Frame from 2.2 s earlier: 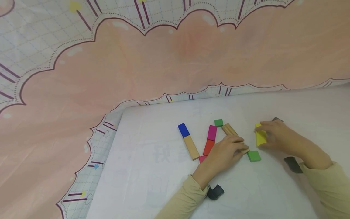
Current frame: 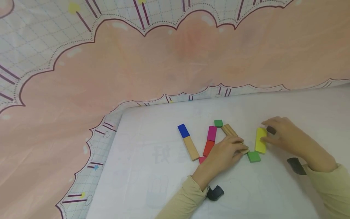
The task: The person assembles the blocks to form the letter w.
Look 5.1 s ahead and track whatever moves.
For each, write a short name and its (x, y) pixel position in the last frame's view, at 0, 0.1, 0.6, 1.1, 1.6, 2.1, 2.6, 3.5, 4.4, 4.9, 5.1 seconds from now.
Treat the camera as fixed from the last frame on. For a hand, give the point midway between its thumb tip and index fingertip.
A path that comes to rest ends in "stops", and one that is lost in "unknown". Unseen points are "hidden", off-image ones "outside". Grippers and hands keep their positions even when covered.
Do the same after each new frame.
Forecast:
dark brown block: (272, 128) (272, 128) (274, 126) (275, 125) (275, 125) (272, 125) (270, 122) (266, 121) (263, 120) stops
right hand: (258, 133) (259, 131) (267, 129) (270, 129) (270, 128) (267, 126) (265, 123) (261, 122) (258, 122) stops

